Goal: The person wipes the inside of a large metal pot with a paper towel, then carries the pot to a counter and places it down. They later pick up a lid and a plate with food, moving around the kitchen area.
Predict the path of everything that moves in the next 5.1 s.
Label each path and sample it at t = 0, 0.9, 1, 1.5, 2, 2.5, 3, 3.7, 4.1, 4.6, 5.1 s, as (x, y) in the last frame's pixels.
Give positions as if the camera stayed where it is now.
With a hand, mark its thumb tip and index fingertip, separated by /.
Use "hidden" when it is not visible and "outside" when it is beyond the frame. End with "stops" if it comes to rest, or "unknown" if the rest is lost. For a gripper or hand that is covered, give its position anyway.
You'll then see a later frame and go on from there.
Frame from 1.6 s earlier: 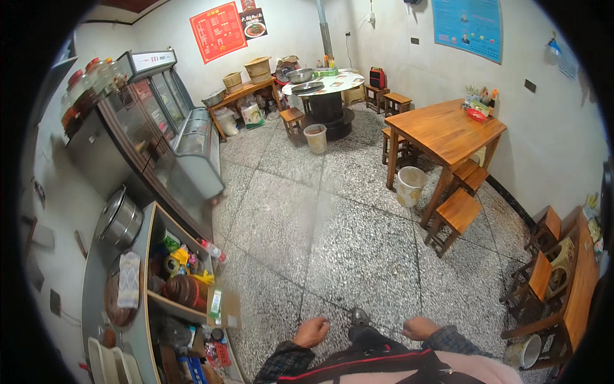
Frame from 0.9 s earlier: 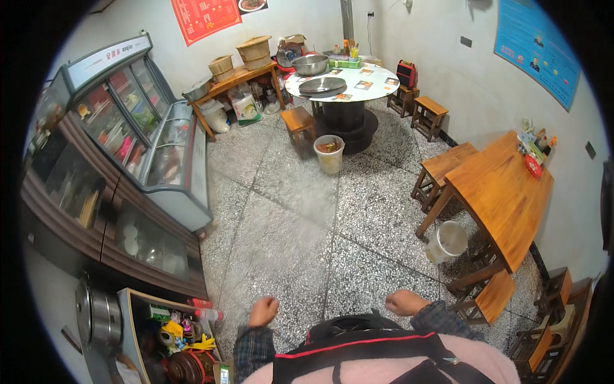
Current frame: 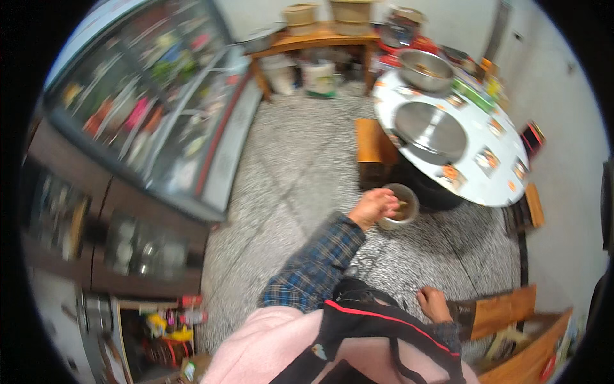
large round steel pot lid: (430, 132) (438, 122) (441, 112) (483, 132) outside outside outside hidden hidden hidden hidden
left hand: (390, 195)/(392, 193) (420, 134)/(422, 136) (428, 120)/(430, 123) (454, 122)/(456, 128) (417, 378)/outside outside unknown
right hand: (420, 294)/(421, 295) (451, 230)/(450, 233) (442, 222)/(441, 226) (435, 207)/(436, 208) (357, 379)/outside outside outside unknown

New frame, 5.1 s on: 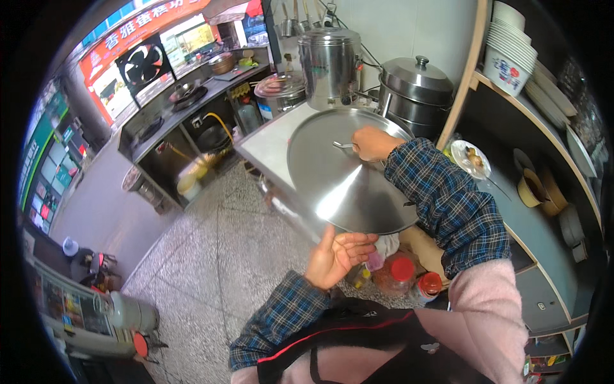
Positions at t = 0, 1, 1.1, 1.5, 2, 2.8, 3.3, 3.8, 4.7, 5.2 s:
large round steel pot lid: (357, 171) (355, 154) (356, 154) (359, 142) stops
white plate with food: (470, 159) (470, 159) (470, 159) (470, 159) (470, 159) (470, 159) (468, 159) (465, 158) (504, 195) (520, 232)
small metal ladle: (487, 177) (487, 177) (487, 177) (487, 177) (487, 177) (487, 177) (480, 180) (478, 178) (498, 215) (508, 239)
clear plastic bag: hidden hidden hidden hidden (473, 183) (473, 183) (476, 183) (475, 181) (486, 226) (498, 258)
left hand: (328, 224)/(367, 237) (301, 177)/(318, 202) (303, 177)/(320, 200) (311, 204)/(323, 218) (358, 291)/(359, 293) (463, 213)/(461, 214) (456, 165)/(455, 169) (459, 169)/(456, 171) (471, 208)/(476, 203) (488, 225)/(493, 225)
right hand: (360, 150)/(363, 149) (359, 146)/(360, 143) (358, 146)/(360, 143) (357, 139)/(367, 125) (435, 331)/(441, 328) (448, 371)/(447, 370) (466, 347)/(464, 347) (479, 350)/(477, 350) (467, 344)/(466, 341) (454, 358)/(454, 356)

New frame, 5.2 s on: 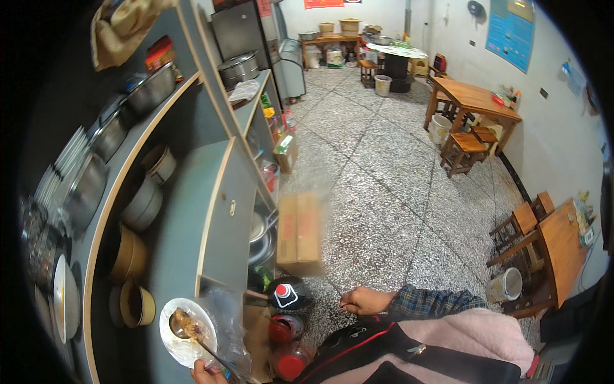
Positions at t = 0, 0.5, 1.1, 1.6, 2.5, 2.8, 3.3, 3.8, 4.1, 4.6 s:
white plate with food: (188, 331) (274, 233) (332, 182) (322, 162) (395, 327) outside outside outside hidden hidden
small metal ladle: (207, 349) (298, 257) (349, 203) (348, 147) (427, 289) (472, 363) outside outside hidden hidden
clear plastic bag: (225, 331) (310, 253) (356, 207) (348, 181) (388, 293) (422, 360) outside outside outside hidden
left hand: (209, 366)/(204, 359) (286, 277)/(281, 268) (328, 212)/(324, 206) (326, 193)/(322, 189) (407, 317)/(397, 317) (445, 366)/(431, 376) outside outside unknown
right hand: (346, 309)/(343, 306) (385, 253)/(380, 249) (381, 232)/(369, 203) (372, 177)/(364, 169) (418, 254)/(413, 265) (459, 335)/(456, 341) outside outside outside unknown

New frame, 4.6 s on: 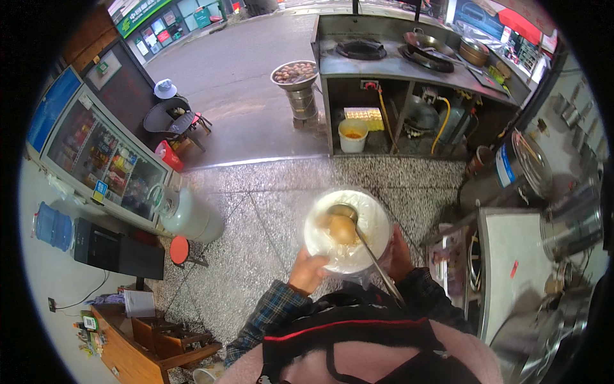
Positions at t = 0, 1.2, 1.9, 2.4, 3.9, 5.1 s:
white plate with food: (346, 230) (300, 117) (284, 94) (280, 88) (398, 340) outside
small metal ladle: (366, 248) (315, 121) (307, 97) (298, 96) (356, 342) outside
clear plastic bag: (355, 245) (301, 100) (276, 76) (278, 92) (393, 332) outside
left hand: (329, 259)/(323, 230) (285, 125)/(291, 124) (274, 103)/(277, 99) (263, 94)/(269, 93) (396, 310)/(408, 323) unknown
right hand: (394, 223)/(368, 221) (312, 90)/(311, 95) (296, 73)/(291, 74) (308, 75)/(307, 76) (359, 351)/(376, 361) outside

